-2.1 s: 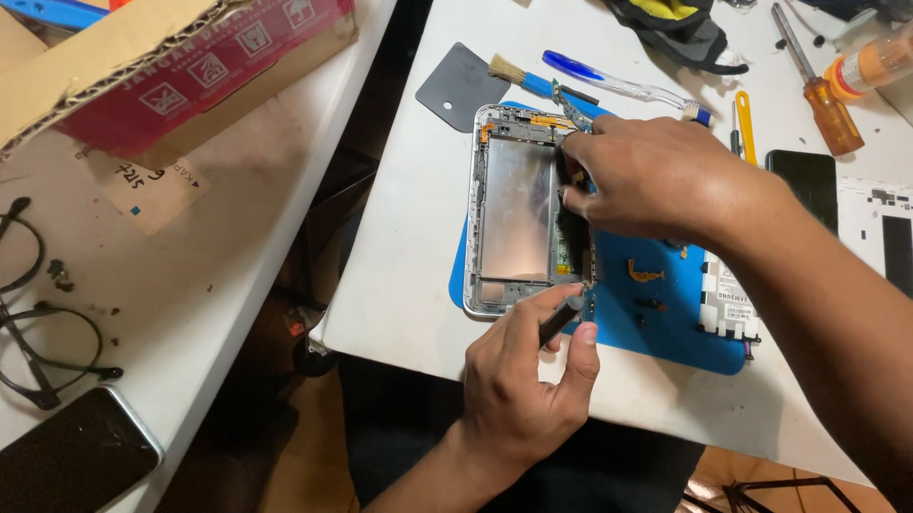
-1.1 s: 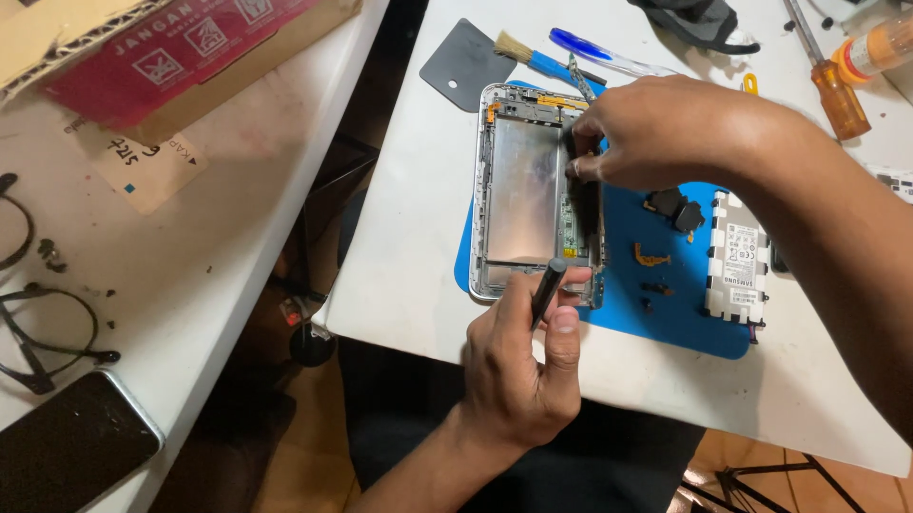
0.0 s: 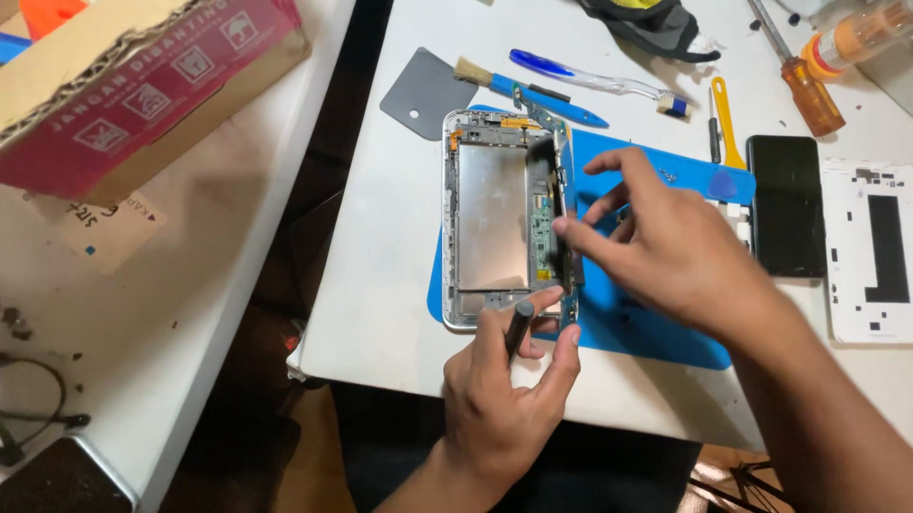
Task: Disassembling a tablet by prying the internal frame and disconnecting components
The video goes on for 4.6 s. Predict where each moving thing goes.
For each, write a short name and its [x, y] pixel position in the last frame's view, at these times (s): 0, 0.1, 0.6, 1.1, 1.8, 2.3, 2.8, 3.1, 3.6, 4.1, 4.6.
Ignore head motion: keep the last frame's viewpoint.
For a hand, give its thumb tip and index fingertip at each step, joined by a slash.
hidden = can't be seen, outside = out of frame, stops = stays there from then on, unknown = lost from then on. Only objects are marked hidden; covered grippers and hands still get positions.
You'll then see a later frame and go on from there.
motherboard with metal shield: [568, 217] [566, 215] [562, 213] [560, 210] [561, 196] stops
black precision screwdriver: [518, 329] [517, 332] [435, 236] [541, 127] [530, 130] [491, 118] [461, 145] [479, 157] [493, 172] [487, 161] [486, 159]
left hand: [572, 331]/[539, 310] [574, 329]/[540, 311] [478, 254]/[462, 235] [545, 194]/[532, 164] [545, 188]/[530, 165] [516, 139]/[518, 145] [499, 153]/[485, 148] [513, 163]/[495, 153] [526, 178]/[514, 159] [517, 165]/[506, 147] [518, 162]/[505, 145]
right hand: [561, 230]/[589, 178] [554, 241]/[582, 177] [550, 234]/[564, 192] [555, 233]/[570, 173] [547, 237]/[569, 166] [552, 234]/[566, 167] [553, 240]/[567, 170] [552, 240]/[564, 172] [554, 238]/[568, 171] [547, 248]/[577, 174] [551, 245]/[574, 177]

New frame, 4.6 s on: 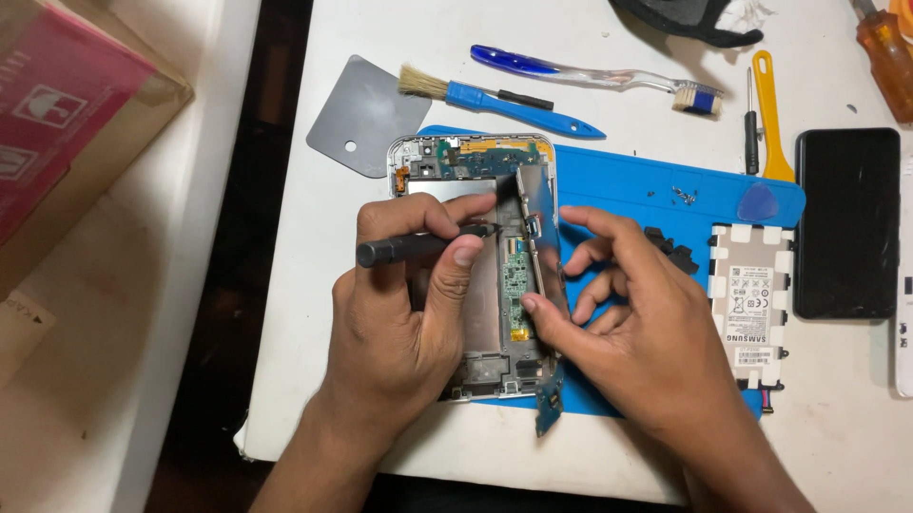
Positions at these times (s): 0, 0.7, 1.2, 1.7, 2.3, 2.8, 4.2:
black precision screwdriver: [421, 245] [420, 231] [433, 238] [440, 247] [411, 239] [408, 231] [396, 232]
left hand: [464, 245]/[446, 223] [461, 235]/[448, 219] [471, 245]/[464, 228] [478, 259]/[472, 238] [451, 249]/[433, 233] [436, 241]/[435, 230] [421, 240]/[428, 210]
right hand: [532, 308]/[561, 218] [512, 313]/[566, 202] [528, 294]/[574, 192] [540, 302]/[565, 204] [545, 297]/[554, 212] [545, 297]/[544, 214] [530, 289]/[566, 206]

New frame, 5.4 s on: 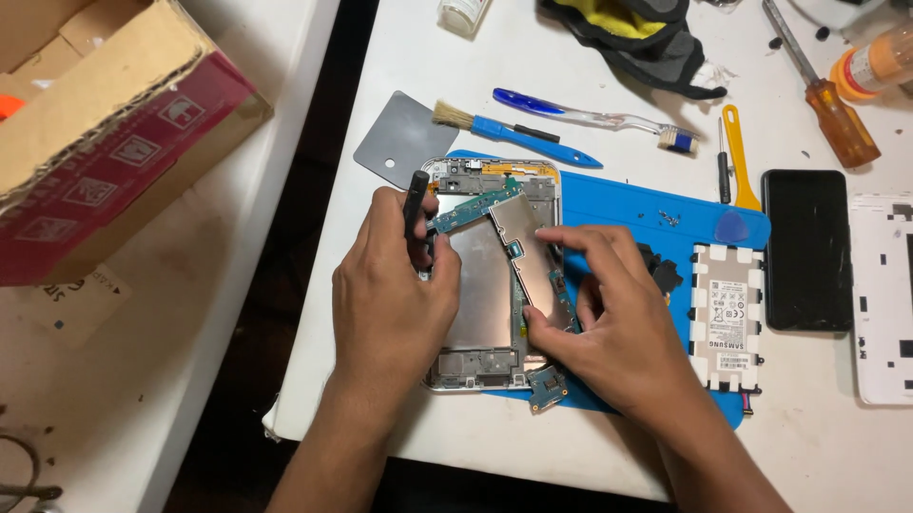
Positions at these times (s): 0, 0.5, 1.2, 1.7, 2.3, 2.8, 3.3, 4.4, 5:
opened tablet chassis: [489, 274] [489, 274] [493, 289] [503, 294] [488, 282] stops
black precision screwdriver: [415, 214] [409, 214] [416, 226] [398, 221] [388, 205] [393, 191] [433, 156] [470, 158] [475, 130]
left hand: [437, 245]/[426, 221] [432, 252]/[416, 235] [437, 233]/[420, 144] [466, 229]/[437, 222] [446, 245]/[407, 227] [416, 247]/[403, 223] [436, 234]/[415, 202] [427, 220]/[437, 208] [493, 149]/[485, 161]
right hand: [536, 314]/[532, 236] [538, 340]/[562, 243] [502, 458]/[519, 386] [491, 472]/[495, 436] [513, 432]/[520, 391] [492, 400]/[492, 360] [492, 413]/[481, 380] [627, 384]/[622, 353] [662, 333]/[667, 323]

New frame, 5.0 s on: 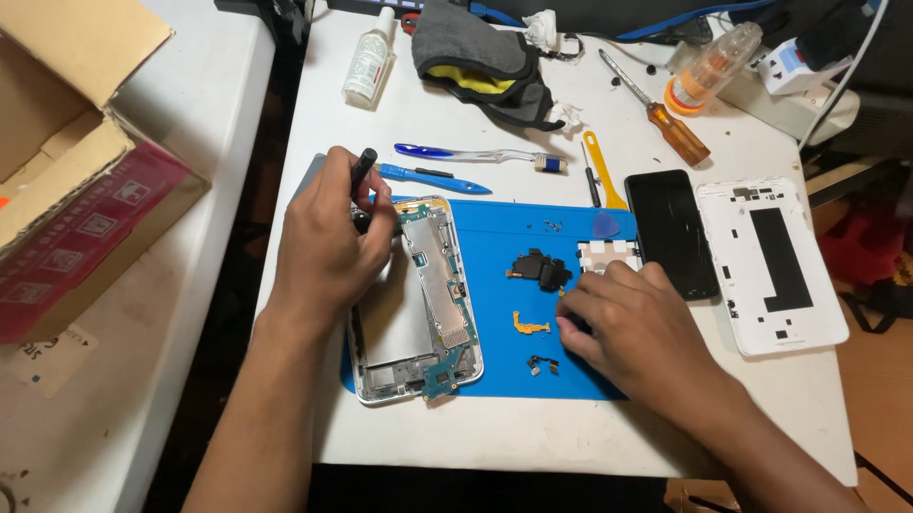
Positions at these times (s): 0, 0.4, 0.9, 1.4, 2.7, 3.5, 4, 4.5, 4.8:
black precision screwdriver: [359, 177] [331, 174] [330, 179] [371, 204] [414, 220] [416, 227] [413, 225] [404, 217] [398, 216]
black speaker module: [541, 269] [541, 269] [541, 269] [541, 269] [539, 279] [589, 262] [626, 247] [619, 253] [619, 253]
orange flex cable: [529, 326] [529, 326] [529, 326] [529, 326] [529, 326] [529, 326] [529, 326] [521, 325] [544, 314]
left hand: [380, 189]/[370, 198] [360, 184]/[344, 195] [361, 187]/[344, 193] [402, 214]/[394, 201] [423, 225]/[429, 216] [430, 229]/[437, 217] [431, 230]/[434, 217] [418, 222]/[418, 217] [412, 219]/[417, 207]
right hand: [557, 320]/[563, 312] [560, 220]/[556, 214] [578, 237]/[569, 224] [552, 352]/[542, 342] [533, 296]/[520, 265] [570, 278]/[570, 272] [618, 259]/[607, 231] [534, 344]/[524, 336] [552, 325]/[549, 324]

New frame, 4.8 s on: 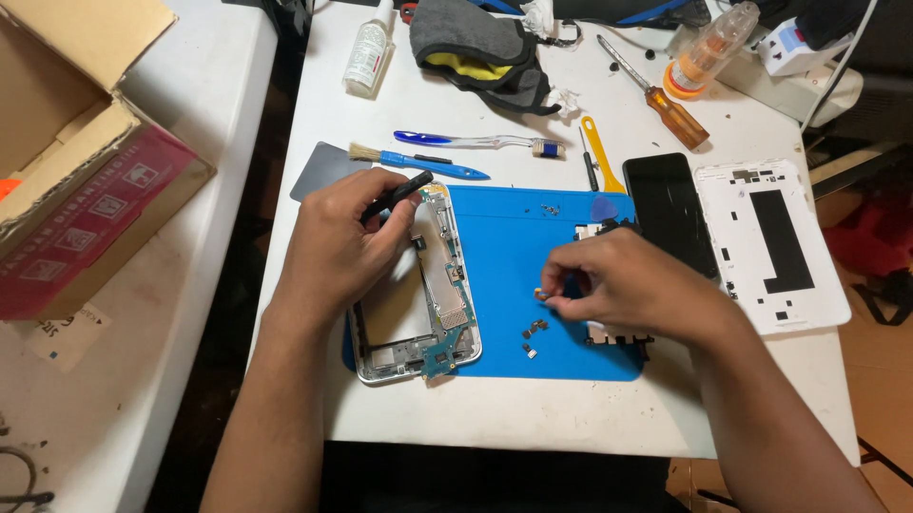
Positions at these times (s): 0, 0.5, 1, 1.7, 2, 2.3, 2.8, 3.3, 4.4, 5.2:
opened tablet chassis: [412, 285] [412, 285] [412, 285] [412, 285] [412, 285] [412, 285] [410, 283] [413, 306] [466, 324] [468, 327]
motherboard with metal shield: [442, 272] [442, 272] [442, 272] [442, 272] [442, 272] [442, 272] [433, 264] [438, 278] [452, 285] [457, 297]
black precision screwdriver: [397, 195] [399, 195] [391, 193] [380, 187] [355, 187] [364, 195] [360, 201] [357, 204] [339, 360] [299, 326]
orange flex cable: [542, 295] [604, 259] stops
small dark flex connector: [536, 328] [537, 329] [537, 331] hidden hidden hidden hidden hidden hidden [604, 285]
tiny camera module with silver tab: [529, 351] [529, 351] [529, 351] [529, 351] [529, 351] [540, 337] [590, 293] hidden hidden [579, 289]
left hand: [410, 198]/[415, 187] [411, 199]/[418, 187] [405, 198]/[410, 185] [389, 195]/[392, 186] [350, 202]/[351, 186] [361, 208]/[362, 194] [377, 219]/[361, 192] [383, 241]/[355, 210] [378, 368]/[364, 323] [327, 333]/[292, 302]
right hand: [548, 303]/[546, 302] [529, 369]/[526, 330] [539, 338]/[528, 332] [584, 327]/[575, 322] [599, 319]/[590, 283] [557, 350]/[551, 316] [603, 305]/[610, 277] [407, 412]/[480, 291] [542, 415]/[456, 313] [400, 407]/[379, 352]

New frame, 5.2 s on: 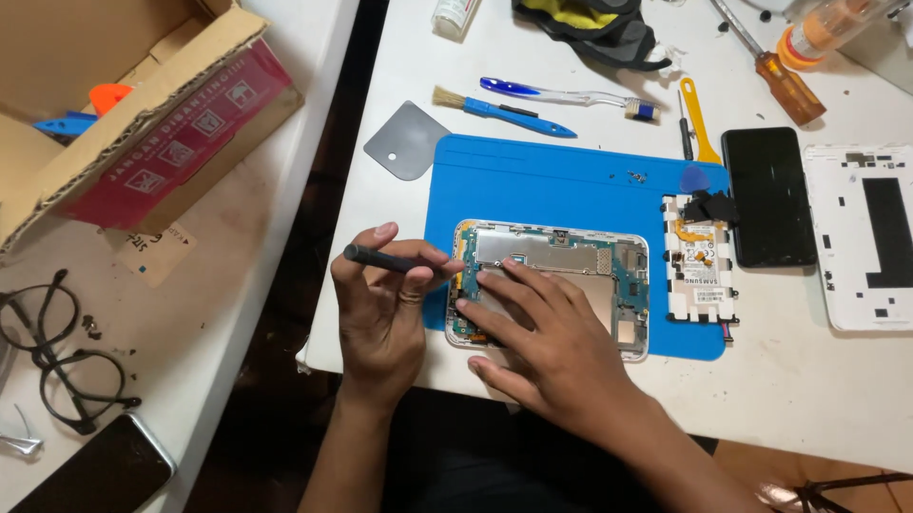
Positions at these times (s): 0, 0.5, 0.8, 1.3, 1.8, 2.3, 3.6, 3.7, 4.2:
black precision screwdriver: [397, 264] [414, 260] [408, 258] [443, 274] [446, 287] [444, 268] [454, 273] [445, 268] [454, 277]
left hand: [422, 275]/[393, 239] [443, 273]/[415, 238] [437, 268]/[410, 239] [454, 281]/[466, 265] [436, 299]/[467, 273] [458, 285]/[475, 280] [461, 284]/[444, 251] [461, 281]/[436, 247] [477, 278]/[461, 247]
right hand: [474, 360]/[459, 303] [480, 353]/[469, 309] [482, 354]/[469, 310] [483, 360]/[476, 318] [430, 321]/[428, 278] [433, 284]/[413, 254] [506, 340]/[496, 323] [504, 338]/[494, 319] [506, 347]/[497, 328]

